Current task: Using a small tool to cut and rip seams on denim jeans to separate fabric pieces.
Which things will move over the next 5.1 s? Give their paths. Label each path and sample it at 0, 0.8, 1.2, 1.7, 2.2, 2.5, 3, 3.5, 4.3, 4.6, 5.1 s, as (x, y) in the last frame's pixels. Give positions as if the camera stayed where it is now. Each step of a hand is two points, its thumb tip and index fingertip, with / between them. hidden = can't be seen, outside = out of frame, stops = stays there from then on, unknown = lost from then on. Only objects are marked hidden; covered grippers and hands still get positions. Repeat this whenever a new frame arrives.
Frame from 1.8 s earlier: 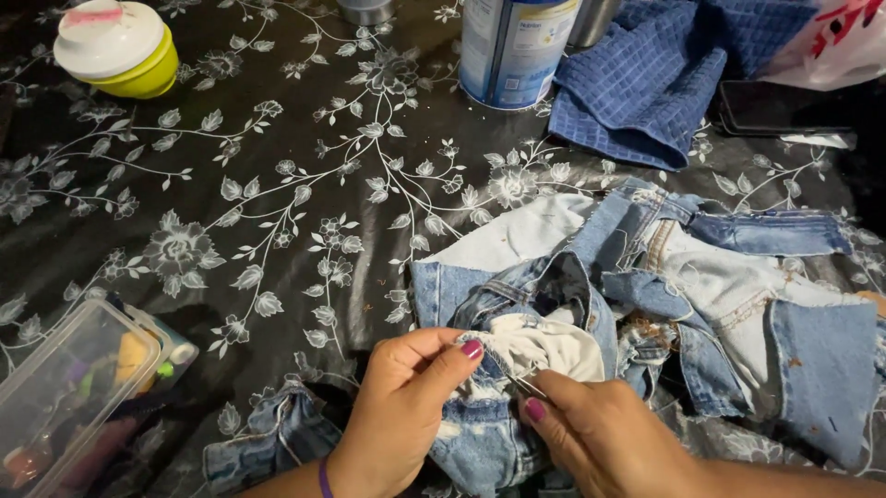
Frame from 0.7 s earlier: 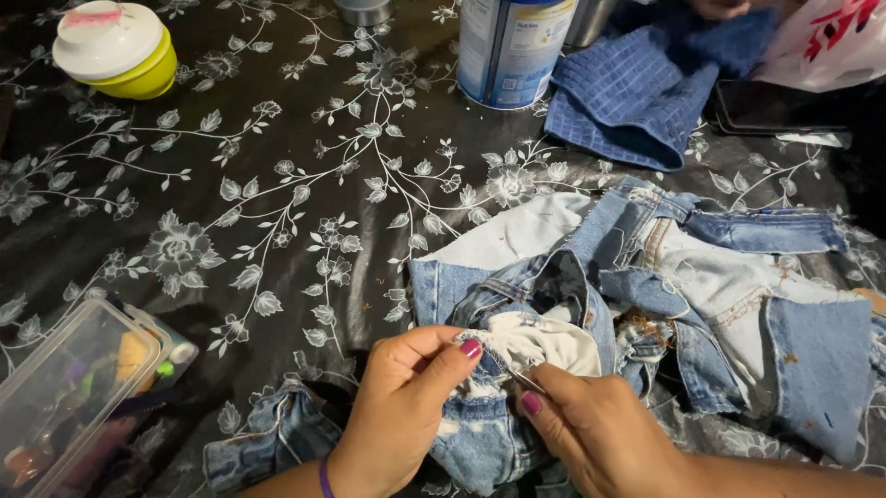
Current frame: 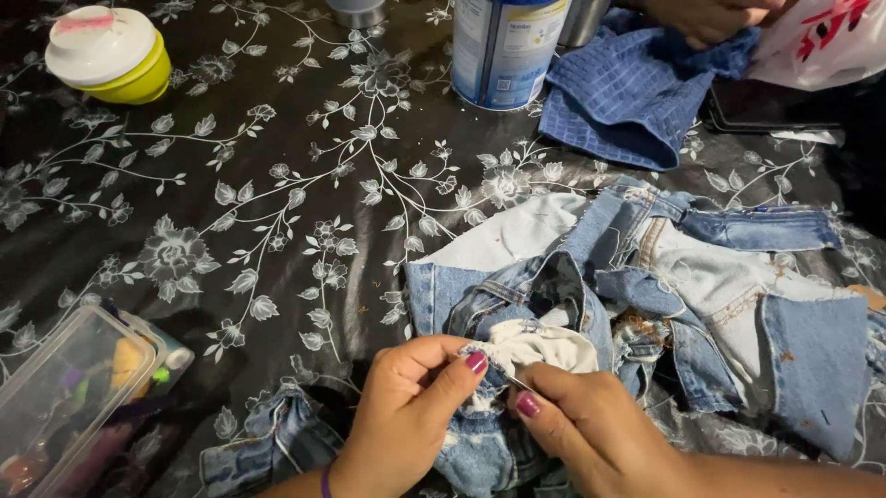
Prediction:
left hand: (480, 359)/(491, 374) (480, 355)/(488, 380) (480, 355)/(489, 376) (487, 362)/(491, 385) (481, 358)/(480, 384) (481, 358)/(484, 386) (483, 360)/(488, 385) (487, 366)/(494, 389) (486, 366)/(494, 349) stops
right hand: (521, 398)/(542, 431) (531, 377)/(533, 432) (533, 372)/(529, 431) (531, 373)/(527, 428) (533, 377)/(542, 431) (528, 375)/(535, 429) (525, 379)/(540, 434) (528, 381)/(550, 426) (532, 390)/(525, 405) stops

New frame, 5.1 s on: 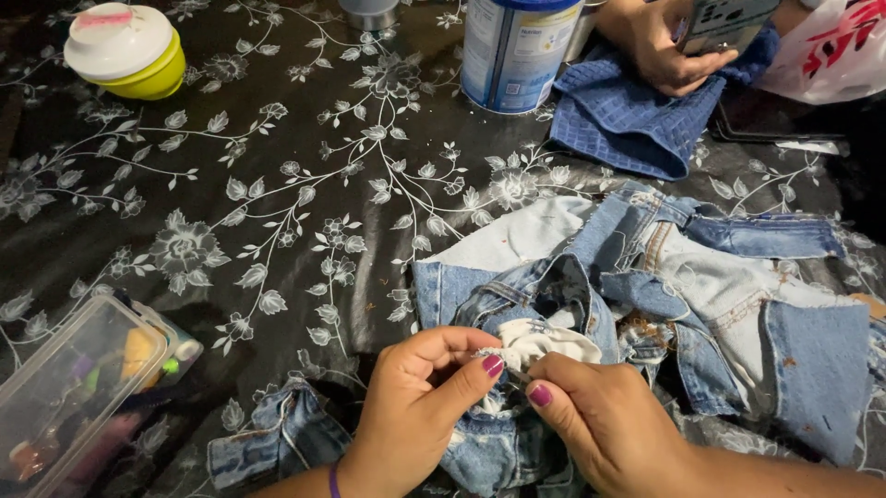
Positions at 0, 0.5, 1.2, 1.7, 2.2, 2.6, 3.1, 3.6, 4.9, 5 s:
blue denim jeans with white pocket lining: (543, 335) (543, 334) (544, 332) (543, 333) (547, 330) (547, 328) (544, 329) (541, 336) (545, 363) (546, 364)
small metal thread snips: (521, 379) (524, 382) (520, 381) (520, 380) (528, 381) (534, 382) (543, 383) (530, 378) (526, 411) (527, 413)
left hand: (496, 363)/(502, 352) (494, 362)/(500, 348) (496, 361)/(501, 348) (496, 360)/(501, 349) (493, 356)/(502, 353) (492, 354)/(500, 349) (515, 386)/(493, 360) (472, 375)/(494, 371) (491, 374)/(441, 420) (492, 376)/(441, 424)
right hand: (538, 390)/(533, 401) (544, 390)/(540, 403) (537, 390)/(534, 401) (536, 385)/(527, 396) (532, 371)/(534, 403) (540, 367)/(548, 409) (518, 389)/(510, 359) (502, 384)/(512, 397) (512, 421)/(509, 452) (512, 421)/(509, 453)

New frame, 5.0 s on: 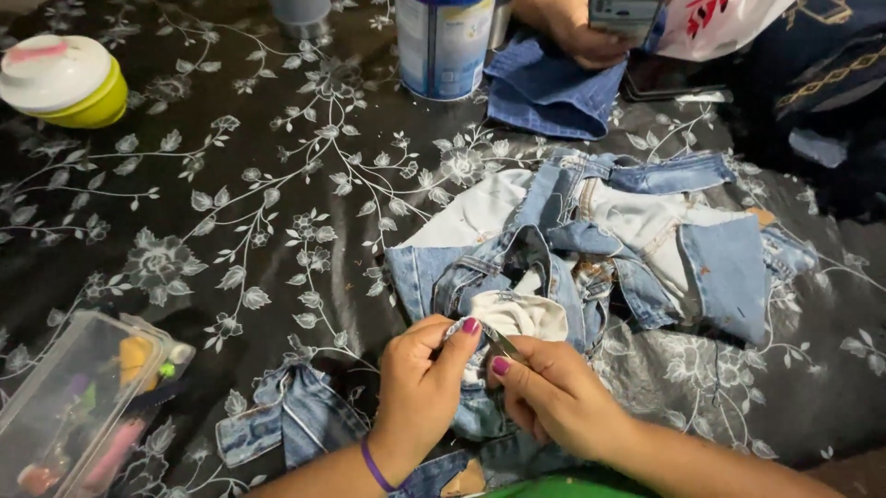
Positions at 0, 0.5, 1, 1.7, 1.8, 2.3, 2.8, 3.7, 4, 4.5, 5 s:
blue denim jeans with white pocket lining: (515, 304) (520, 307) (531, 309) (536, 307) (537, 307) stops
small metal thread snips: (507, 351) (517, 354) (536, 372) (532, 371) (532, 372) (543, 374) (541, 375) (542, 372) (578, 360) (539, 374) (543, 374)
left hand: (471, 324)/(435, 372) (481, 329)/(447, 382) (487, 334)/(458, 386) (490, 334)/(469, 384) (490, 335)/(465, 385) (492, 339)/(466, 387) (489, 337)/(475, 388) (493, 338)/(476, 387) (501, 345)/(489, 390) stops
right hand: (495, 360)/(498, 388) (506, 361)/(506, 391) (537, 340)/(525, 400) (536, 344)/(523, 401) (538, 344)/(522, 401) (544, 347)/(535, 407) (538, 343)/(532, 404) (543, 346)/(536, 405) (579, 328)/(559, 375) (539, 350)/(541, 411) (541, 344)/(540, 405)

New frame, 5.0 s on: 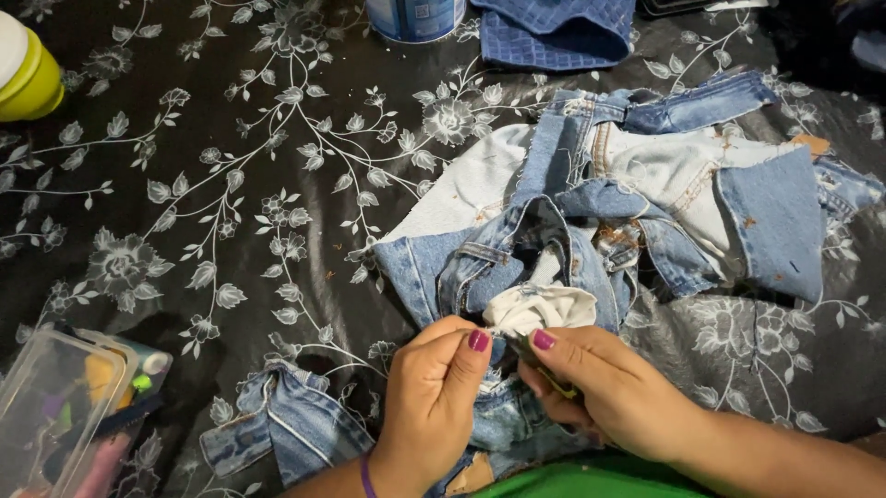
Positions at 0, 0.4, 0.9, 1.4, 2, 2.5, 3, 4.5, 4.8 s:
small metal thread snips: (540, 365) (542, 371) (546, 364) (541, 367) (579, 330) (537, 359) (536, 357) hidden hidden
left hand: (482, 336)/(472, 388) (480, 332)/(474, 386) (485, 334)/(480, 386) (482, 334)/(478, 385) (487, 338)/(477, 391) (478, 329)/(476, 378) (469, 324)/(454, 382) (479, 325)/(492, 328) (480, 324)/(491, 335)
right hand: (536, 332)/(539, 399) (533, 345)/(547, 406) (541, 331)/(546, 396) (535, 342)/(553, 407) (583, 309)/(561, 366) (539, 345)/(576, 407) (542, 342)/(574, 404) (542, 347)/(527, 321) (542, 341)/(527, 313)

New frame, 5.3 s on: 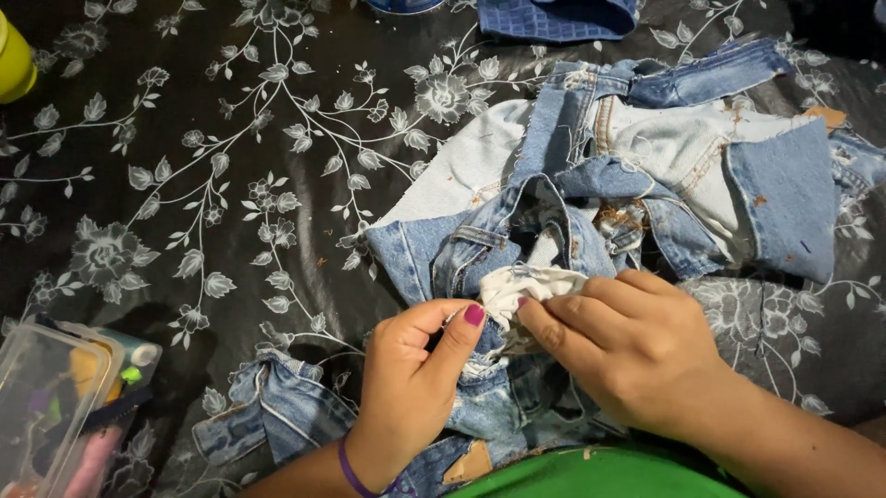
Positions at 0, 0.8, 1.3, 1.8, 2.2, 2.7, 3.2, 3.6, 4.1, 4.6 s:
blue denim jeans with white pocket lining: (530, 279) (532, 283) (531, 283) (527, 272) (521, 268) (516, 268) (516, 267) (513, 266) (517, 269) (521, 272)
small metal thread snips: hidden hidden hidden (535, 326) (518, 323) (512, 328) (510, 327) (506, 330) (505, 333) (510, 341)
left hand: (479, 313)/(488, 324) (479, 316)/(488, 329) (473, 311)/(485, 327) (455, 299)/(472, 305) (434, 286)/(454, 296) (430, 277)/(447, 306) (433, 279)/(451, 305) (430, 274)/(446, 308) (440, 281)/(457, 311) (447, 287)/(461, 316)
right hand: (543, 331)/(522, 304) (516, 373)/(516, 336) (527, 369)/(532, 341) (547, 338)/(561, 378) (529, 348)/(549, 344) (526, 351)/(542, 349) (523, 348)/(543, 351) (518, 347)/(523, 343) (515, 349)/(519, 345) (524, 330)/(536, 383)

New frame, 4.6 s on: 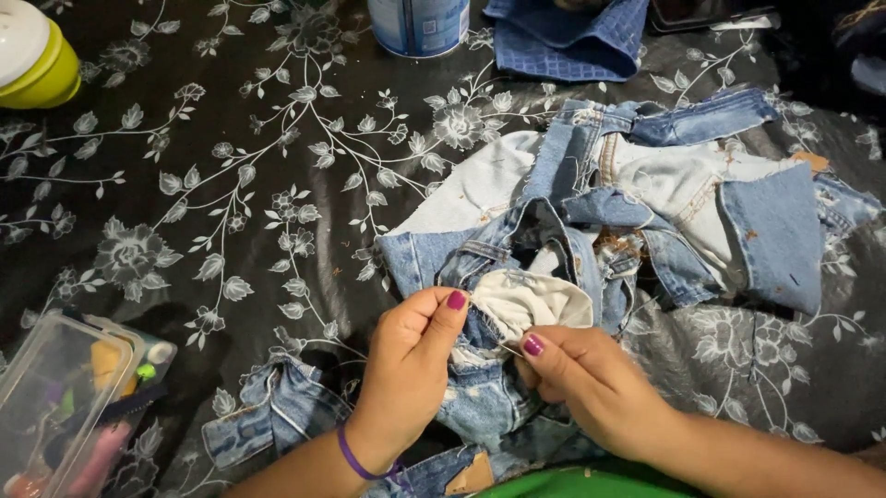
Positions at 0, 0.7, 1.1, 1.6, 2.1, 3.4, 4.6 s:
small metal thread snips: (516, 351) (526, 349) (524, 347) (517, 339) (537, 350) (537, 347) (530, 362)
left hand: (459, 297)/(470, 326) (450, 291)/(457, 326) (458, 299)/(473, 318) (468, 309)/(484, 320) (462, 301)/(475, 321) (468, 309)/(481, 323) (480, 317)/(490, 327)
right hand: (530, 341)/(539, 393) (539, 332)/(549, 388) (537, 333)/(550, 389) (531, 334)/(549, 387) (551, 337)/(563, 389) (537, 366)/(552, 357) (555, 370)/(555, 369)

